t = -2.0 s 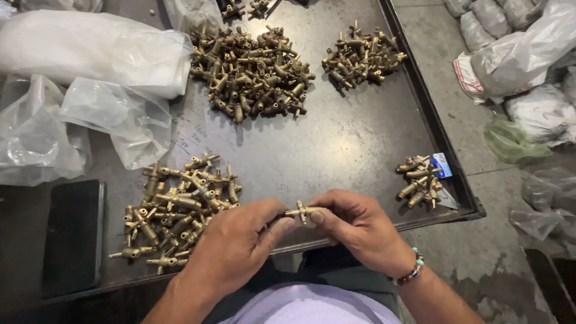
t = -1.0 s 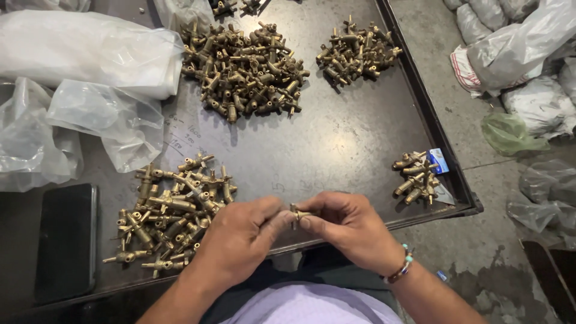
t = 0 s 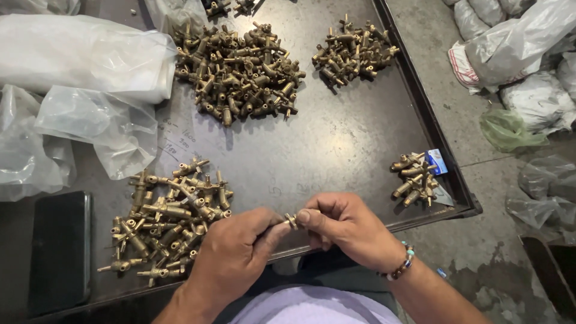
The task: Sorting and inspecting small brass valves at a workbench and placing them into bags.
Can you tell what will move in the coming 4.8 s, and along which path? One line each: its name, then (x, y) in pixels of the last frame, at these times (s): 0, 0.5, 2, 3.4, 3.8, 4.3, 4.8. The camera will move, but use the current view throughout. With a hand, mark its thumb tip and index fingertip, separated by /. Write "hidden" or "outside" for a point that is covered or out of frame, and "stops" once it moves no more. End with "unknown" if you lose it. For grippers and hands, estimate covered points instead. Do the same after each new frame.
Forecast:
brass valve: (292, 221) (192, 217) hidden hidden hidden hidden hidden
brass valve: hidden (404, 163) (279, 223) (264, 210) (198, 221) hidden hidden
brass valve: hidden hidden hidden hidden (412, 173) (350, 189) (310, 216)
left hand: (285, 230)/(277, 226) (181, 215)/(169, 216) (269, 228)/(263, 223) (250, 219)/(242, 211) (164, 205)/(151, 219) (256, 219)/(248, 208) (293, 223)/(288, 218)
right hand: (303, 214)/(303, 229) (404, 172)/(402, 154) (291, 211)/(290, 222) (329, 201)/(331, 186) (404, 177)/(416, 166) (366, 181)/(357, 174) (328, 202)/(316, 208)

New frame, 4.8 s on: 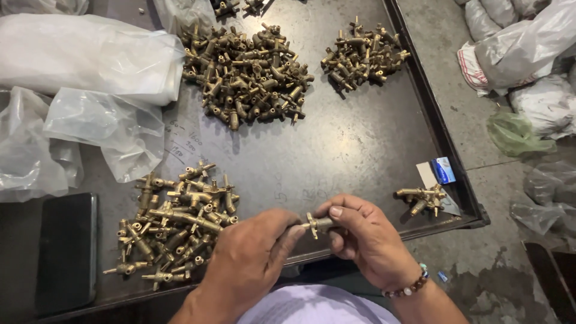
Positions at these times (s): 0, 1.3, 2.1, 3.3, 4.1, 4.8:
brass valve: (317, 224) (310, 237) (192, 212) hidden hidden hidden
brass valve: hidden (412, 195) (409, 189) (297, 228) (301, 232) (308, 226)
left hand: (300, 233)/(295, 227) (303, 245)/(292, 245) (167, 211)/(155, 210) (292, 235)/(277, 240) (300, 240)/(279, 248) (287, 226)/(291, 248)
right hand: (335, 210)/(323, 215) (321, 223)/(324, 241) (406, 198)/(423, 191) (314, 212)/(312, 236) (315, 218)/(311, 240) (309, 231)/(304, 209)

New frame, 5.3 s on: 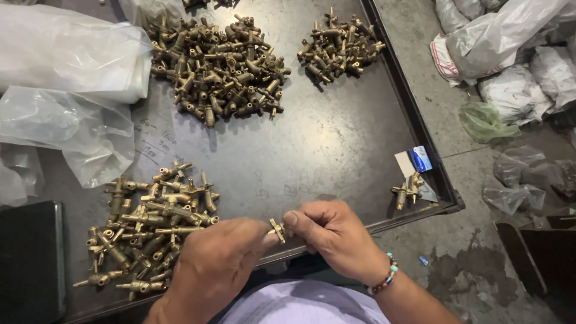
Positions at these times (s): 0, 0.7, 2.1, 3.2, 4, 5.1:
brass valve: (279, 230) (157, 239) hidden hidden hidden hidden
brass valve: (401, 196) (393, 191) (273, 234) (254, 218) (166, 213) hidden
brass valve: (415, 185) (415, 185) (415, 185) (415, 185) (406, 190) (236, 228)
left hand: (270, 241)/(261, 235) (126, 215)/(114, 228) (265, 235)/(259, 231) (248, 223)/(249, 235) (155, 220)/(145, 218) (225, 230)/(222, 226)
right hand: (290, 216)/(295, 241) (383, 198)/(407, 198) (288, 229)/(283, 238) (267, 213)/(267, 219) (402, 175)/(421, 174) (253, 219)/(253, 237)

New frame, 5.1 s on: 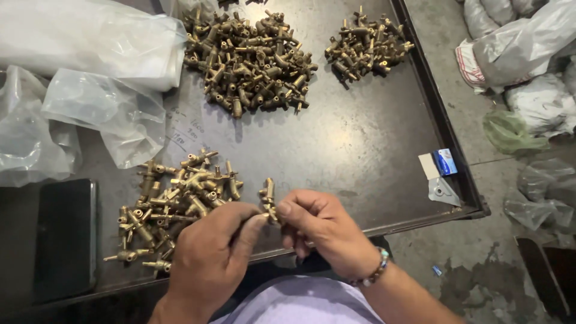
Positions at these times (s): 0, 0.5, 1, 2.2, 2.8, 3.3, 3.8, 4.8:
brass valve: (273, 213) (294, 222) (311, 218) (312, 220) (214, 203) hidden hidden hidden
brass valve: (268, 190) (268, 190) (268, 190) (268, 190) (270, 198) (268, 216) (287, 222) (295, 218)
left hand: (258, 216)/(254, 212) (273, 224)/(271, 243) (289, 228)/(287, 239) (291, 228)/(285, 234) (194, 216)/(188, 219) (263, 226)/(253, 207) (271, 230)/(267, 229) (280, 218)/(276, 235)
right hand: (283, 208)/(282, 226) (298, 224)/(288, 221) (312, 225)/(305, 215) (316, 222)/(305, 214) (285, 201)/(270, 182) (285, 222)/(281, 210) (303, 223)/(292, 220) (307, 220)/(297, 216)

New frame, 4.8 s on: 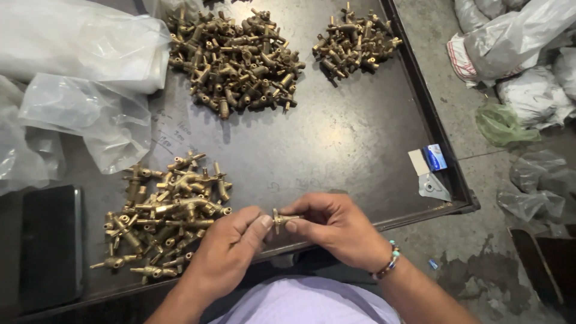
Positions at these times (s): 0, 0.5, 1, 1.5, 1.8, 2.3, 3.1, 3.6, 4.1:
brass valve: (282, 220) (281, 216) (263, 225) (188, 224) (167, 229) hidden hidden hidden hidden
pile of brass valves: (167, 216) (167, 216) (167, 216) (167, 216) (167, 216) (142, 213) (121, 211) (123, 210) (123, 205)
left hand: (266, 221)/(263, 238) (264, 223)/(259, 236) (249, 233)/(240, 232) (170, 228)/(156, 227) (137, 232)/(129, 225) (229, 209)/(217, 184) (211, 195)/(197, 173) (206, 204)/(191, 176) (203, 204)/(195, 176)
right hand: (293, 222)/(283, 218) (290, 220)/(282, 210) (276, 212)/(279, 231) (268, 221)/(263, 214) (269, 224)/(266, 215) (263, 225)/(261, 213) (259, 225)/(259, 207) stops

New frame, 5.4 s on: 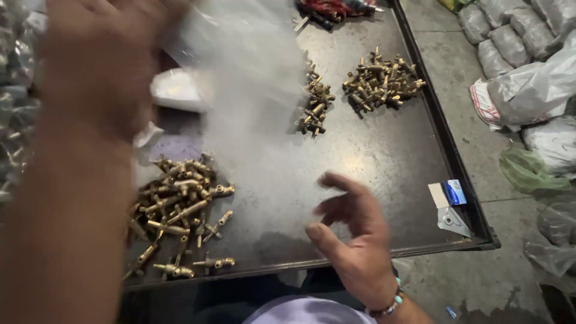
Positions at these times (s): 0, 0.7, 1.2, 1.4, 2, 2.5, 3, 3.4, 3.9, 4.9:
small clear plastic bag: (248, 76) (360, 180) (373, 187) (376, 199) (387, 195) (400, 188) (396, 182) (396, 182) (387, 181) (383, 181)
pair of brass valves: hidden hidden hidden hidden hidden (227, 178) (293, 211) stops
small bunch of brass valves: hidden hidden hidden hidden hidden hidden (237, 219) (259, 214) (246, 221) (271, 207)
left hand: outside (332, 231)/(329, 195) (351, 227)/(370, 174) (331, 212)/(332, 177) (307, 199)/(308, 183) (230, 211)/(239, 180) (245, 231)/(244, 198) (278, 222)/(278, 197) (239, 225)/(241, 201) (276, 230)/(272, 189)
right hand: (304, 223)/(315, 182) (364, 235)/(385, 209) (369, 236)/(404, 204) (420, 223)/(435, 213) (381, 250)/(374, 246) (382, 226)/(381, 204) (370, 219)/(381, 193) (370, 219)/(380, 193) (365, 222)/(372, 193) (360, 222)/(367, 194)

